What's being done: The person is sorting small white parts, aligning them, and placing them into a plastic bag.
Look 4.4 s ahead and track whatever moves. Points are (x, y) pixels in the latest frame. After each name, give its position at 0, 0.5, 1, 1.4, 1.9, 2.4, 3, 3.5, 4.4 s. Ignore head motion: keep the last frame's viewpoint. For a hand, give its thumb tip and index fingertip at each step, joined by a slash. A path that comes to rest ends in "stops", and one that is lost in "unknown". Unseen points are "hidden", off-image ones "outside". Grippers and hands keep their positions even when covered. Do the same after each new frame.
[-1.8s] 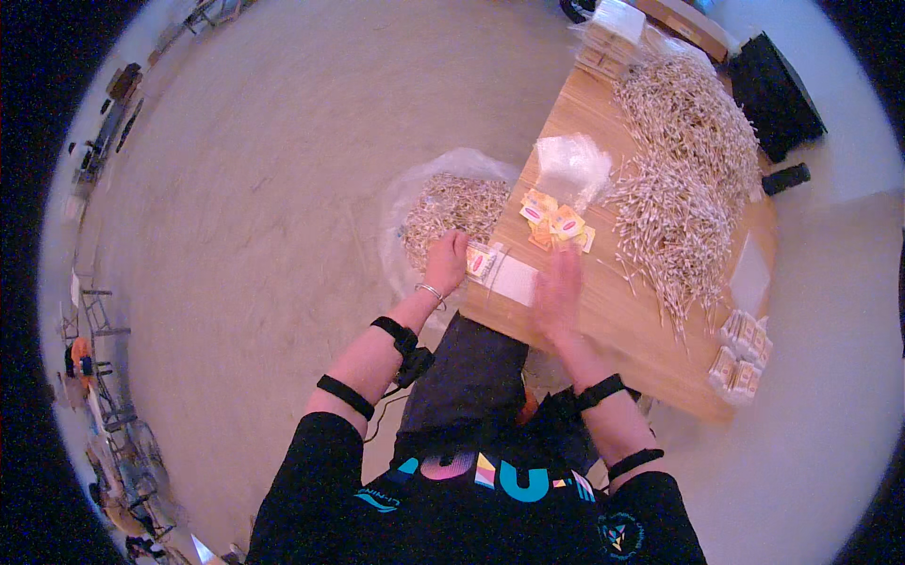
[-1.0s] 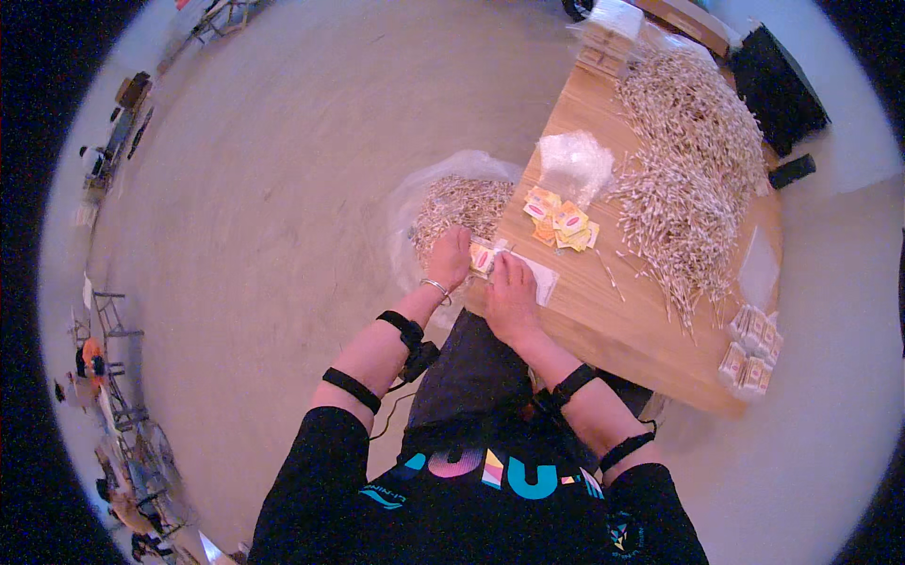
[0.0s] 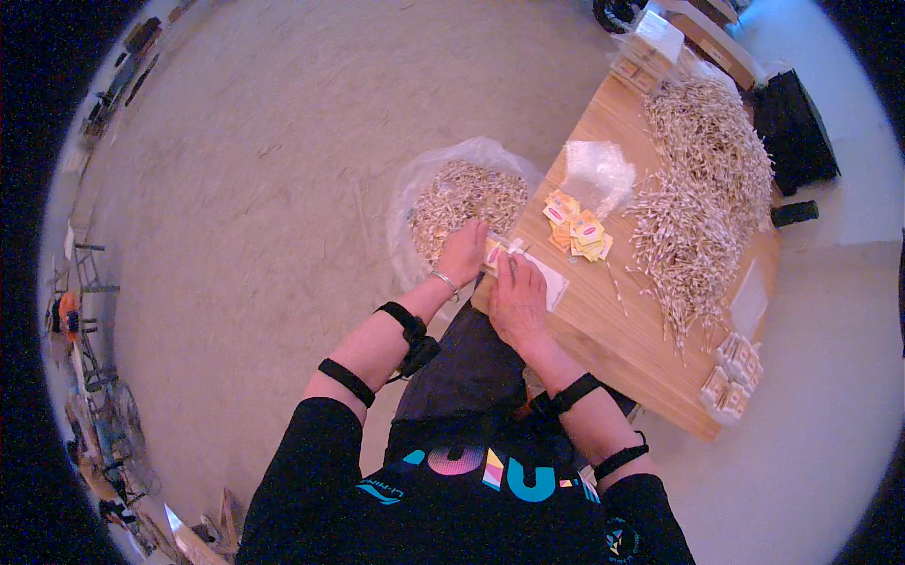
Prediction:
left hand: (486, 225)/(480, 231) (480, 227)/(475, 231) (481, 224)/(479, 202) (586, 315)/(600, 304) (585, 317)/(591, 311) (587, 319)/(590, 313) (589, 317)/(597, 293) (606, 321)/(620, 297) (593, 308)/(601, 297)
right hand: (499, 286)/(505, 254) (498, 283)/(520, 249) (581, 281)/(604, 264) (593, 317)/(597, 304) (615, 314)/(619, 308) (645, 306)/(656, 298) (612, 327)/(621, 319) (628, 331)/(633, 324) (626, 319)/(631, 310)

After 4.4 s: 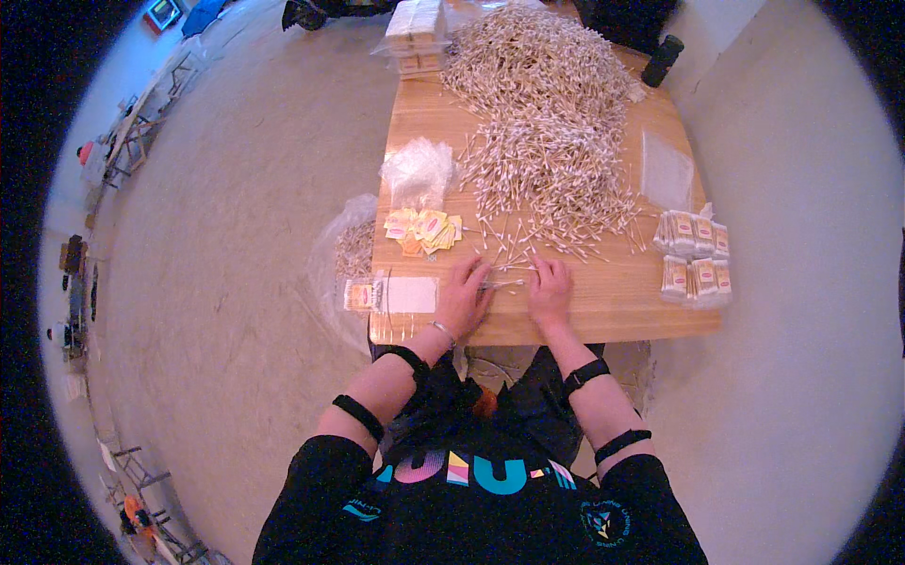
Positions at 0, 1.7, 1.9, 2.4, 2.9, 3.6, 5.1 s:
bunch of cotton swabs: (503, 281) (495, 285) (504, 286) (494, 282) (497, 282) (484, 292) (494, 283)
left hand: (488, 285)/(488, 271) (491, 293)/(492, 266) (495, 294)/(493, 268) (495, 293)/(494, 272) (494, 287)/(488, 261) (484, 251)/(491, 238) (495, 296)/(481, 261)
right hand: (536, 273)/(535, 262) (503, 277)/(501, 270) (528, 273)/(527, 261) (499, 267)/(492, 253) (520, 269)/(520, 245) (481, 311)/(496, 269) (514, 266)/(508, 252)

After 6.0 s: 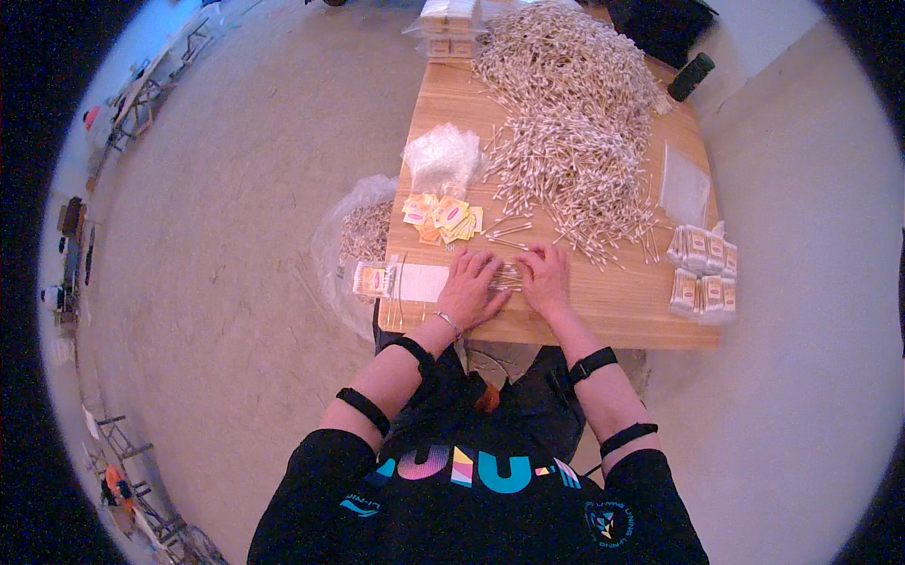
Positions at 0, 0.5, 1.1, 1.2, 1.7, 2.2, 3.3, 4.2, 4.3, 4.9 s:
bunch of cotton swabs: (508, 277) (508, 276) (512, 277) (508, 278) (482, 283) (485, 279) (491, 278) (500, 283) (492, 280) (485, 281)
left hand: (507, 293)/(499, 260) (505, 293)/(498, 263) (504, 293)/(499, 261) (503, 294)/(499, 262) (469, 259)/(473, 244) (459, 256)/(465, 243) (472, 260)/(476, 243) (466, 257)/(475, 243) stops
right hand: (522, 266)/(521, 260) (524, 261)/(527, 258) (541, 266)/(543, 252) (521, 271)/(526, 252) (479, 313)/(494, 268) (482, 297)/(507, 256) (505, 268)/(526, 242) (509, 277)/(526, 250) (518, 267)/(534, 242) (485, 304)/(505, 265)

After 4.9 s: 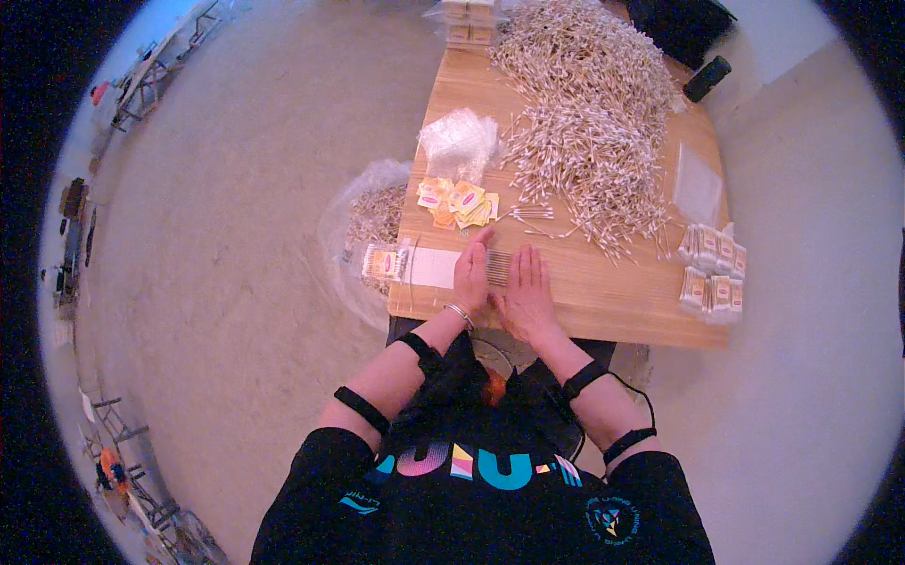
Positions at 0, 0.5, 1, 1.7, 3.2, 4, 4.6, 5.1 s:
bunch of cotton swabs: (499, 268) (497, 269) (470, 270) (462, 267) (465, 265) stops
left hand: (479, 242)/(488, 230) (477, 244)/(486, 230) (453, 241)/(463, 229) (462, 302)/(466, 273) (479, 310)/(468, 270) (481, 301)/(468, 261) (473, 287)/(467, 255) (469, 285)/(461, 252)
right hand: (498, 292)/(520, 253) (490, 290)/(516, 252) (463, 293)/(485, 252) stops

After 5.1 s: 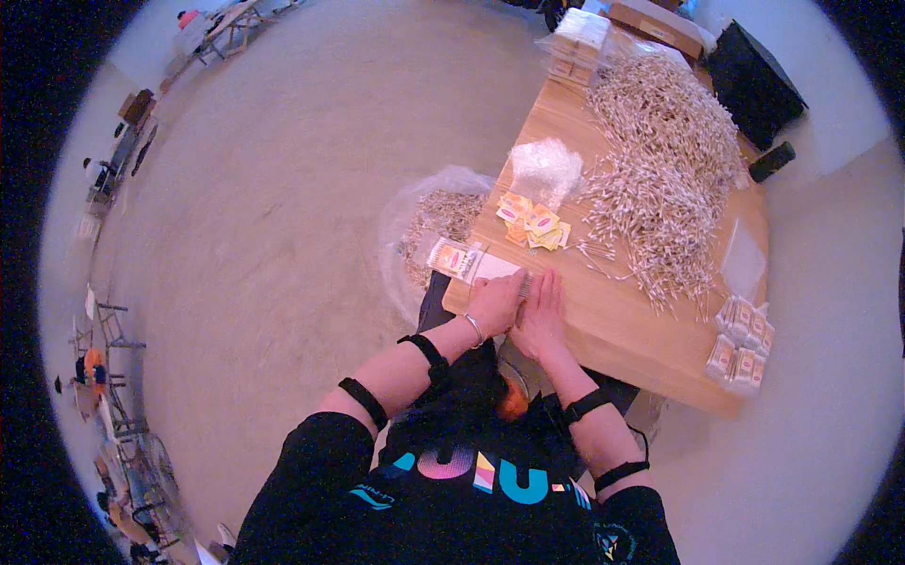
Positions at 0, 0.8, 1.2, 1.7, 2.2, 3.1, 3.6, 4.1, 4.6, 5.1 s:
bunch of cotton swabs: (525, 284) (498, 274) (491, 273) (483, 268) (476, 264) hidden hidden hidden hidden hidden
left hand: (519, 301)/(520, 270) (488, 259)/(493, 246) (474, 251)/(467, 223) (457, 241)/(467, 237) (453, 240)/(463, 235) (452, 241)/(465, 236) (518, 282)/(531, 258) (569, 293)/(581, 271) (594, 265)/(600, 254) (597, 258)/(595, 240)
right hand: (510, 312)/(541, 274) (486, 306)/(515, 269) (480, 301)/(516, 265) unknown

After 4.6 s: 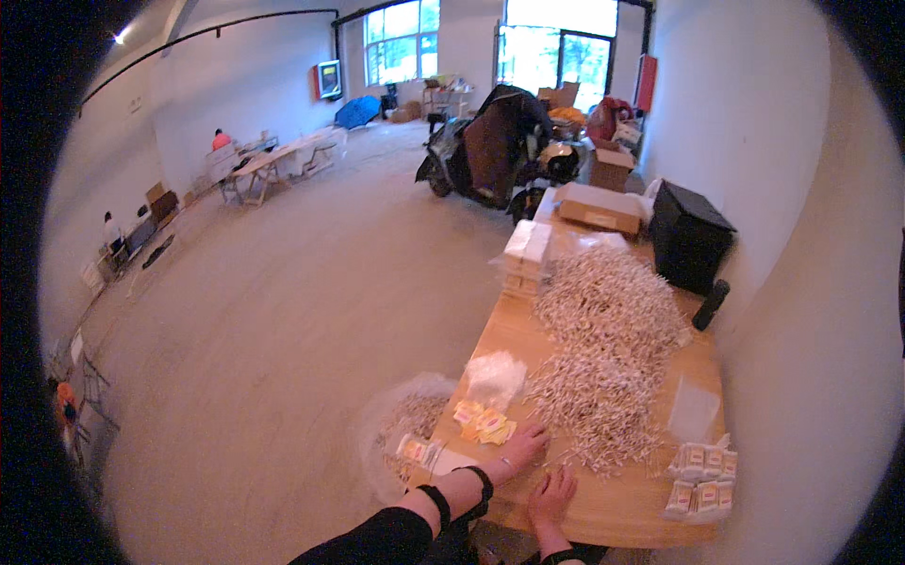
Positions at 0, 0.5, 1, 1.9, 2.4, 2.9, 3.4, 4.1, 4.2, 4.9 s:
bunch of cotton swabs: hidden hidden (531, 447) (520, 481) (524, 474) (524, 472) (520, 471) (521, 473) (520, 471) (511, 470)
left hand: (543, 448)/(548, 439) (543, 442)/(540, 428) (529, 446)/(526, 443) (508, 486)/(510, 481) (512, 480)/(510, 456) (508, 478)/(508, 471) (510, 478)/(515, 463) (507, 478)/(513, 466) (509, 477)/(514, 461) (507, 478)/(507, 448)
right hand: (543, 479)/(554, 470) (541, 475)/(550, 467) (534, 476)/(546, 465) (554, 473)/(560, 466) (539, 483)/(545, 468) (550, 477)/(554, 470) (531, 476)/(531, 465) (550, 472)/(551, 466) (543, 471)/(543, 464) (524, 464)/(520, 460)

